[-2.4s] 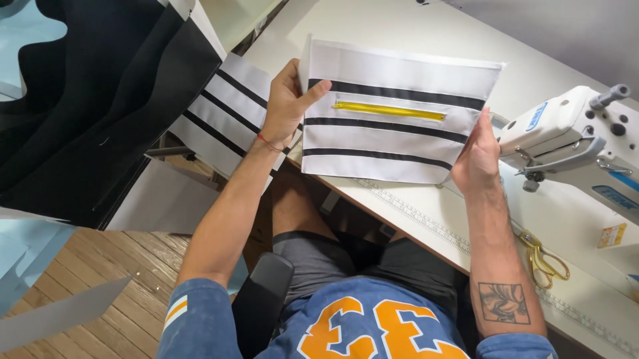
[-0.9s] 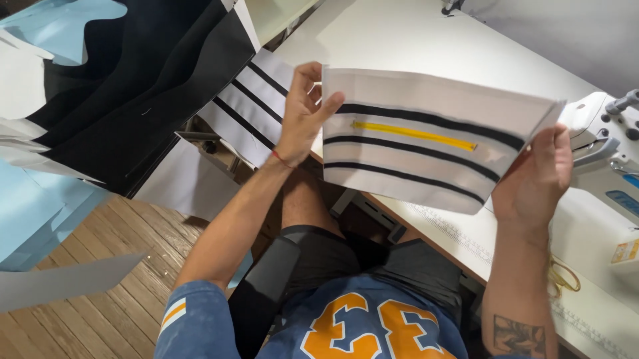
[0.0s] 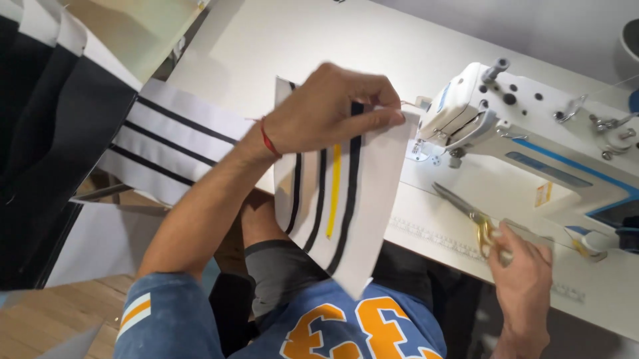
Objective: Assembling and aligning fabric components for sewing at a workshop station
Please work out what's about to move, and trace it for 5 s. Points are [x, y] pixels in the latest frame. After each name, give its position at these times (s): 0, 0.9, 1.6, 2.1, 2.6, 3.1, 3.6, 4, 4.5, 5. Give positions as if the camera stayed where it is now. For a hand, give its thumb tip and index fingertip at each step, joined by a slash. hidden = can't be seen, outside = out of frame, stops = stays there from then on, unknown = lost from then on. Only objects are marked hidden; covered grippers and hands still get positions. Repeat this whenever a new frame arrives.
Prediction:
striped fabric panel with yellow zipper and pocket: [339, 184] [360, 196] [358, 201] [338, 200] [317, 203] [314, 142] [304, 125] [310, 116] [298, 114] [308, 91]
gold-handled scissors: [477, 219] [409, 221] [406, 212] [392, 198] [445, 233] [495, 199] stops
left hand: [401, 120]/[399, 117] [419, 152]/[411, 153] [411, 149]/[404, 153] [389, 145]/[384, 148] [370, 134]/[359, 134] [285, 49]/[282, 56] [253, 74]/[245, 61] [226, 95]/[214, 85] [225, 129]/[198, 103] [222, 127]/[194, 92]
right hand: [491, 252]/[502, 225] [398, 246]/[399, 197] [399, 234]/[389, 197] [378, 218]/[374, 198] [443, 261]/[446, 244] [500, 224]/[517, 198] [362, 160]/[370, 168] [381, 129]/[388, 117] [369, 124]/[385, 105] [374, 125]/[397, 85]

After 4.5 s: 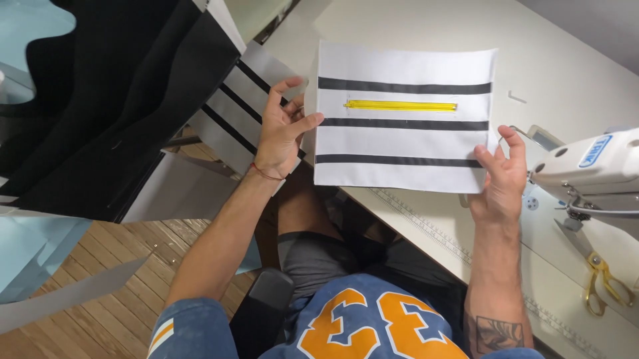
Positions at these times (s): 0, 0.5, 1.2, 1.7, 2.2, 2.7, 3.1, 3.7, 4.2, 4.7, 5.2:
striped fabric panel with yellow zipper and pocket: [403, 118] [432, 104] [418, 140] [414, 140] [430, 159] [387, 203] [361, 189] [385, 183] [393, 208] [394, 245] [406, 239]
white fabric panel with three black stripes: [245, 112] [245, 112] [245, 112] [245, 112] [245, 112] [245, 112] [245, 112] [267, 118] [283, 138] [305, 134] [332, 144]
left hand: [323, 117]/[301, 81] [332, 122]/[318, 79] [322, 110]/[305, 92] [337, 29]/[331, 35] unknown
right hand: [479, 148]/[501, 129] [489, 153]/[532, 115] [537, 137]/[553, 138] [496, 172]/[544, 166] [477, 163]/[497, 168] [480, 259]/[486, 255] [456, 271]/[436, 250] [368, 295]/[379, 252] [340, 156]/[335, 151] [378, 166]/[371, 179] [410, 154]/[403, 164]

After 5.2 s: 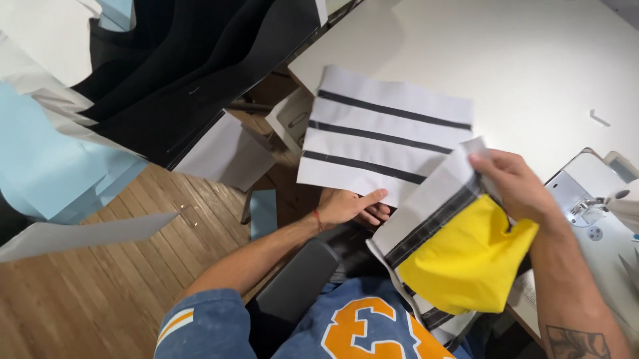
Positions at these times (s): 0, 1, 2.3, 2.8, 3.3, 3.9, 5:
striped fabric panel with yellow zipper and pocket: [454, 244] [465, 246] [473, 188] stops
gold-handled scissors: outside outside outside outside [493, 199] [373, 114] [386, 87]
white fabric panel with three black stripes: [384, 138] [440, 94] stops
left hand: [387, 197]/[385, 215] [332, 134]/[338, 107] [364, 76]/[367, 52] [365, 67]/[362, 63] [361, 65]/[360, 65] [360, 61]/[359, 65] [353, 59]/[354, 58]
right hand: [473, 158]/[462, 168] [486, 166]/[489, 181] unknown

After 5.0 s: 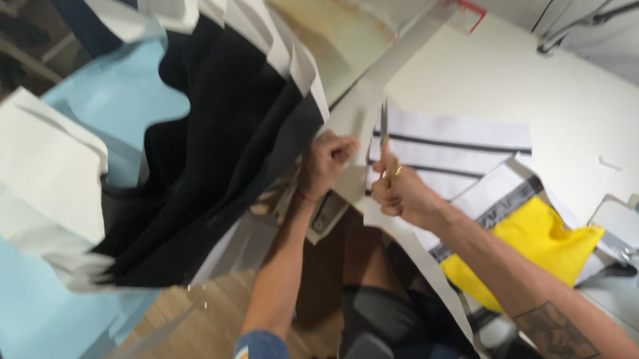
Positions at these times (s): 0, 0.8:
gold-handled scissors: [385, 155] outside
left hand: [358, 151]/[359, 148] outside/[638, 73]
right hand: [391, 147]/[377, 174] outside

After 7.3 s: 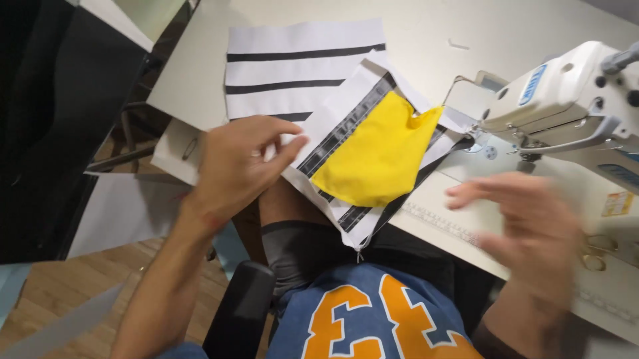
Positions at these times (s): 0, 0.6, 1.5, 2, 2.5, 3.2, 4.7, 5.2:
left hand: [304, 144]/[301, 134] [371, 123]/[381, 100] [391, 207]/[397, 175] [368, 219]/[383, 190] [373, 203]/[379, 191] [393, 198]/[385, 195] [388, 178]/[388, 171] [401, 193]/[383, 192]
right hand: [481, 217]/[481, 188] [405, 174]/[415, 143] [421, 187]/[419, 178] [431, 164]/[425, 144] [425, 151]/[428, 141] [400, 219]/[401, 207] [381, 204]/[384, 192] [394, 190]/[404, 204]

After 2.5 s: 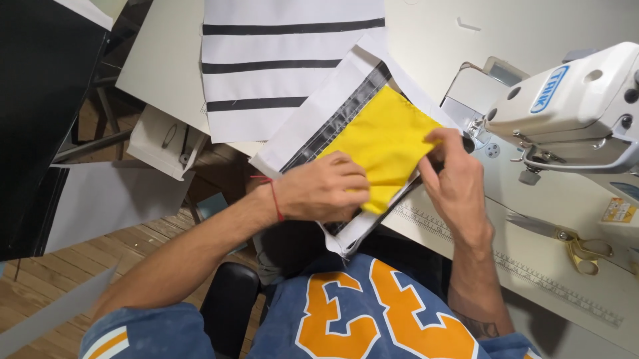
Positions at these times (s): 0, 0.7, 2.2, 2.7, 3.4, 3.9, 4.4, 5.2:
left hand: [360, 208]/[367, 196] [381, 204]/[374, 200] [376, 185]/[377, 177] [389, 203]/[371, 199] [349, 178]/[359, 163] [337, 166]/[345, 154] [329, 169]/[341, 175] [325, 182]/[329, 169]
right hand: [418, 154]/[423, 142] [389, 224]/[390, 211] [368, 211]/[372, 197] [384, 195]/[393, 209] [414, 200]/[425, 221] [482, 232]/[492, 202] [346, 144]/[348, 146] [342, 139]/[339, 146]

